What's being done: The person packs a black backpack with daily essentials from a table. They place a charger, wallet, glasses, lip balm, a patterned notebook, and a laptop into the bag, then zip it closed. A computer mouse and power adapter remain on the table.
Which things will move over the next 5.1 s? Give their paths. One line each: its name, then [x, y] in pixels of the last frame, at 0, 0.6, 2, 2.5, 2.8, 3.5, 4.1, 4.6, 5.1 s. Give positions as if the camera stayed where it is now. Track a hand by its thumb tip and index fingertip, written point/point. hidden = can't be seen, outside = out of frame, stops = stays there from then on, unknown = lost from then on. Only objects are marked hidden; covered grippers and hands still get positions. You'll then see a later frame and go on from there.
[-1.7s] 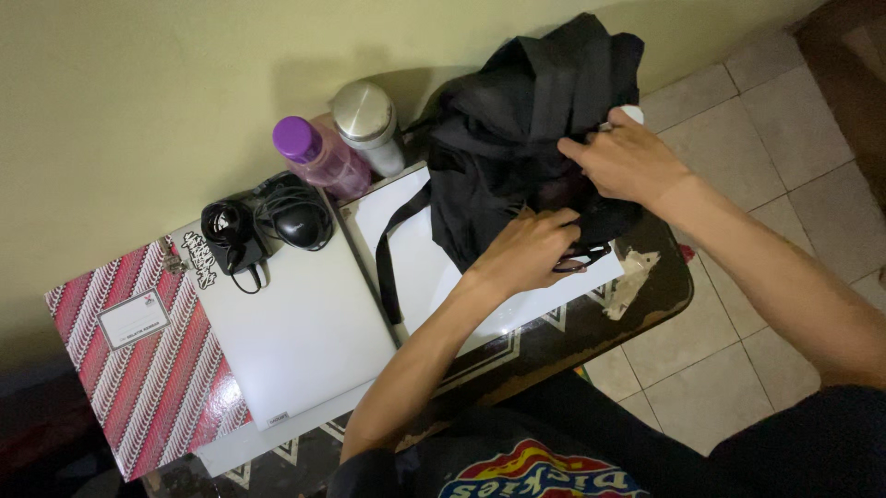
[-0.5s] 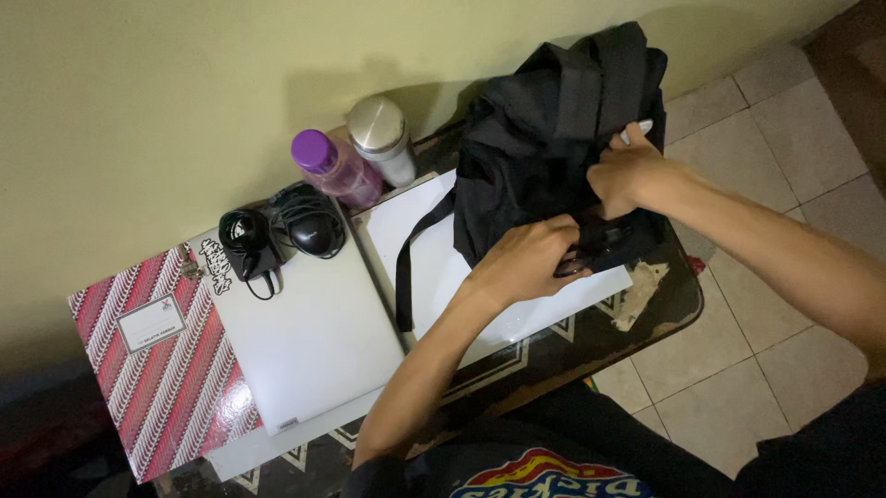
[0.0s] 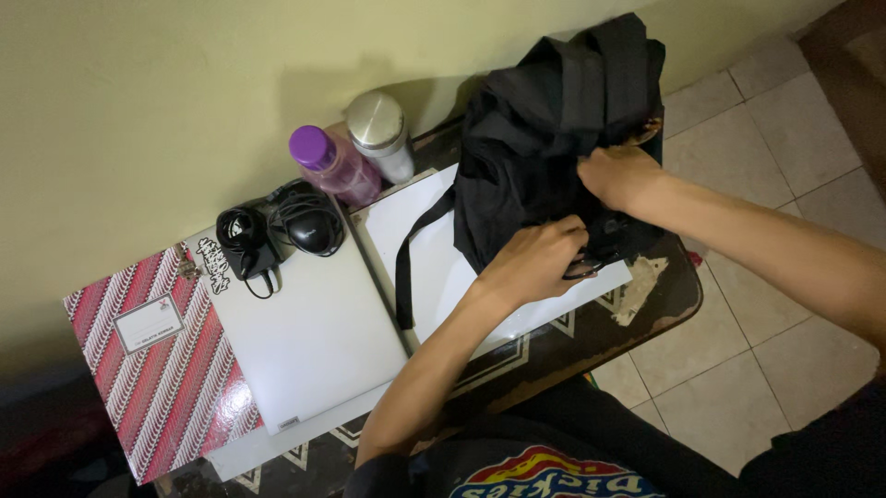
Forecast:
black backpack: [556, 145] [563, 142] [576, 148] [572, 150] [578, 150] [569, 151] [563, 160] [561, 170] [552, 169]
black-framed glasses: [584, 263] [585, 260] [509, 228] [580, 167] [558, 162] [543, 181] [555, 219] hidden hidden
left hand: [586, 276]/[577, 251] [591, 276]/[576, 250] [536, 230]/[526, 210] [564, 263]/[539, 196] [549, 270]/[537, 232] [520, 266]/[501, 239] [519, 259]/[513, 242] [503, 248]/[496, 236] [459, 288]/[453, 265]
right hand: [607, 188]/[592, 177] [604, 161]/[603, 160] [534, 275]/[543, 202] [551, 202]/[566, 160] [541, 210]/[547, 165] [532, 210]/[540, 146] [576, 230]/[544, 210] [577, 253]/[547, 226] [544, 238]/[526, 219]

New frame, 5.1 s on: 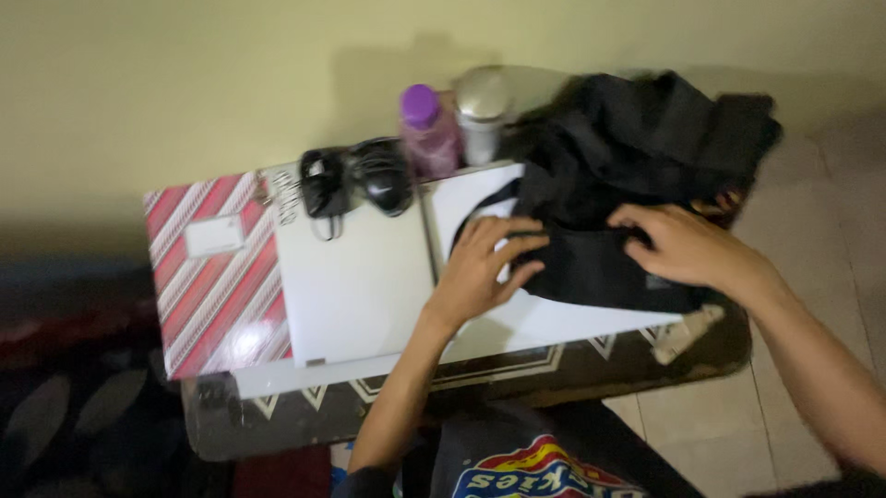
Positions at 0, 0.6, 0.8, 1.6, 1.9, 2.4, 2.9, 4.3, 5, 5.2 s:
small bunch of keys: [263, 194] [263, 194] [263, 194] [253, 181] [268, 217] [391, 278] [548, 267] hidden hidden hidden
left hand: [537, 266]/[541, 241] [330, 290]/[320, 285] [299, 298]/[292, 293] [278, 305]/[272, 302] [279, 307]/[264, 298] [378, 298]/[361, 277] [533, 264]/[533, 250] [644, 264]/[664, 249] [636, 255]/[649, 238] [628, 253]/[635, 243]
right hand: [626, 243]/[610, 221] [390, 298]/[381, 291] [340, 307]/[327, 290] [249, 198]/[251, 186] [254, 228]/[254, 219] [397, 271]/[394, 271] [556, 260]/[547, 245] [678, 229]/[677, 233] [711, 216]/[698, 207] [726, 229]/[725, 213]

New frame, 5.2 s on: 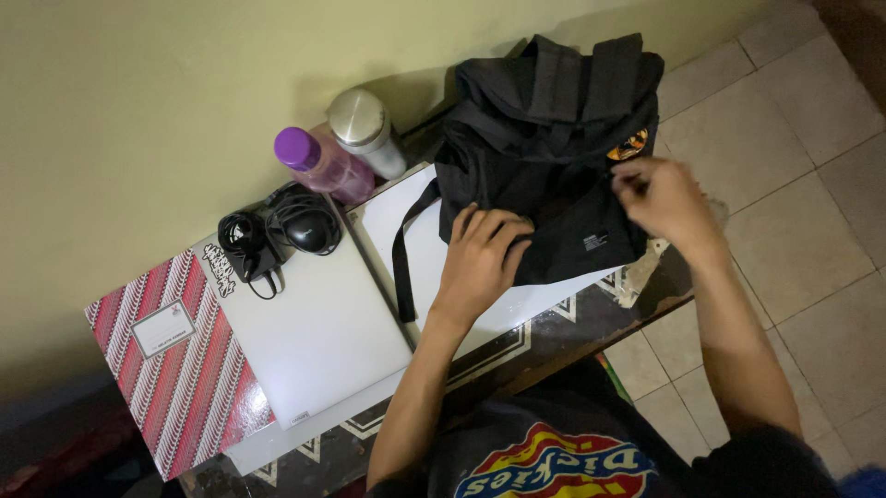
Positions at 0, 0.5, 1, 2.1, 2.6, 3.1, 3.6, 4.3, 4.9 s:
left hand: [524, 245]/[528, 233] [546, 267]/[533, 261] [546, 243]/[532, 241] [611, 209]/[619, 199] [602, 205]/[613, 196] [579, 204]/[590, 195] [492, 218]/[496, 211] [489, 221]/[473, 224] [503, 219]/[497, 213]
right hand: [619, 185]/[616, 169] [601, 196]/[611, 188] [621, 176]/[623, 186] [621, 198]/[618, 180] [633, 190]/[635, 178] [631, 188]/[635, 176] [641, 179]/[645, 172] [530, 207]/[527, 197] [518, 210]/[515, 198]

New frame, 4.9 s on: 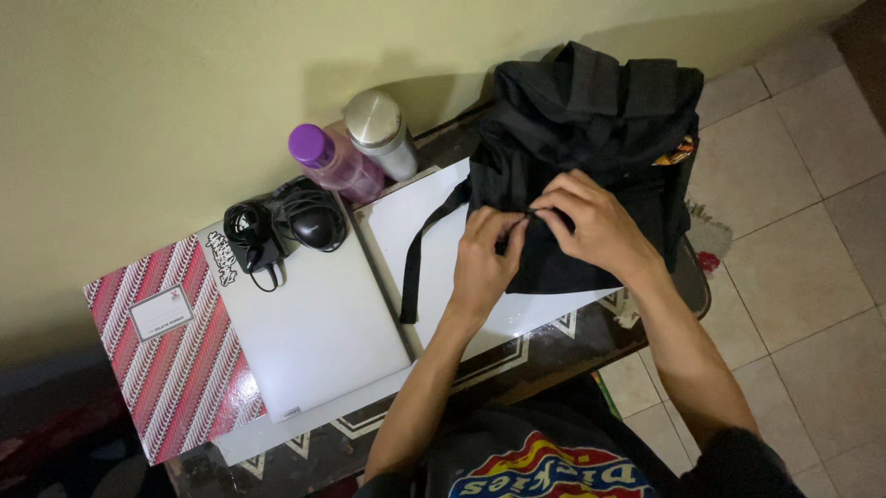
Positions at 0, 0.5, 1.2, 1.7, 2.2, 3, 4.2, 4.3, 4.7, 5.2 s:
black backpack: [587, 166] [591, 167] [595, 168] [602, 167] [586, 165] [575, 164] [569, 105] [564, 105] [571, 109] [557, 128]
left hand: [525, 225]/[519, 219] [528, 213]/[520, 210] [534, 217]/[525, 214] [547, 228]/[543, 214] [516, 214]/[512, 218] [510, 207]/[508, 183] [482, 93]/[456, 93] [477, 99]/[453, 89] [484, 146]/[466, 98] [479, 172]/[471, 163]
right hand: [540, 217]/[538, 205] [555, 209]/[559, 198] [573, 220]/[570, 208] [561, 224]/[557, 215] [653, 186]/[669, 199] [649, 170]/[674, 149] outside outside [672, 84]/outside [715, 52]/[699, 57]

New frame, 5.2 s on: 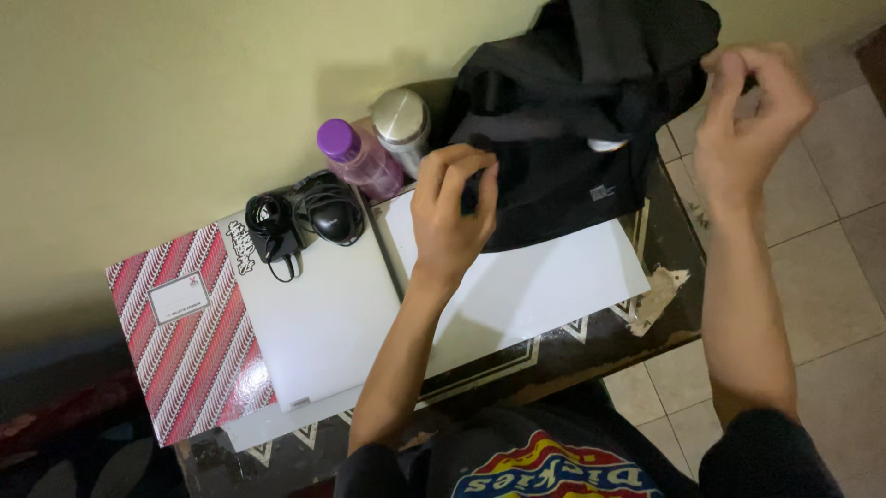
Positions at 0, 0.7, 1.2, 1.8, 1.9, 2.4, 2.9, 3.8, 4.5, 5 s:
black backpack: [574, 118] [574, 118] [574, 118] [574, 118] [574, 118] [588, 113] [575, 126] [574, 147] [559, 161] [562, 166]
left hand: [493, 166]/[486, 156] [419, 294]/[418, 289] [384, 322]/[378, 317] [409, 302]/[406, 298] [429, 280]/[425, 277] [538, 124]/[523, 61] [545, 85]/[529, 72] [621, 30]/[613, 1] [646, 171]/[677, 143] [584, 124]/[567, 116]
right hand: [726, 58]/[710, 63] [532, 223]/[527, 221] [429, 315]/[424, 314] [504, 241]/[519, 217] [515, 218]/[531, 193] [568, 112]/[601, 48] [697, 80]/[720, 55] [686, 78]/[665, 74] [676, 97]/[665, 98] [667, 106]/[652, 108]

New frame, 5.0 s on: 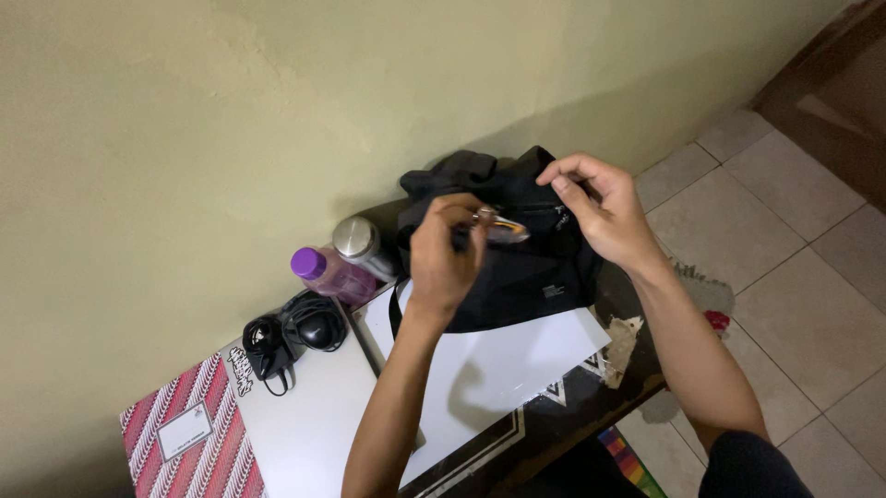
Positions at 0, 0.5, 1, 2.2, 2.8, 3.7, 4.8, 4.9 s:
black backpack: [501, 242] [508, 239] [513, 240] [524, 239] [500, 219] [507, 232] stops
left hand: [491, 213]/[471, 213] [396, 227]/[387, 220] [505, 211]/[494, 194] [490, 230]/[494, 191] [412, 78]/[393, 82] [432, 312]/[405, 294] outside outside
right hand: [554, 182]/[544, 185] [550, 204]/[554, 185] [557, 198]/[586, 189] [528, 299]/[527, 278] [589, 390]/[570, 357] [529, 382]/[520, 363] [401, 495]/[391, 490] outside

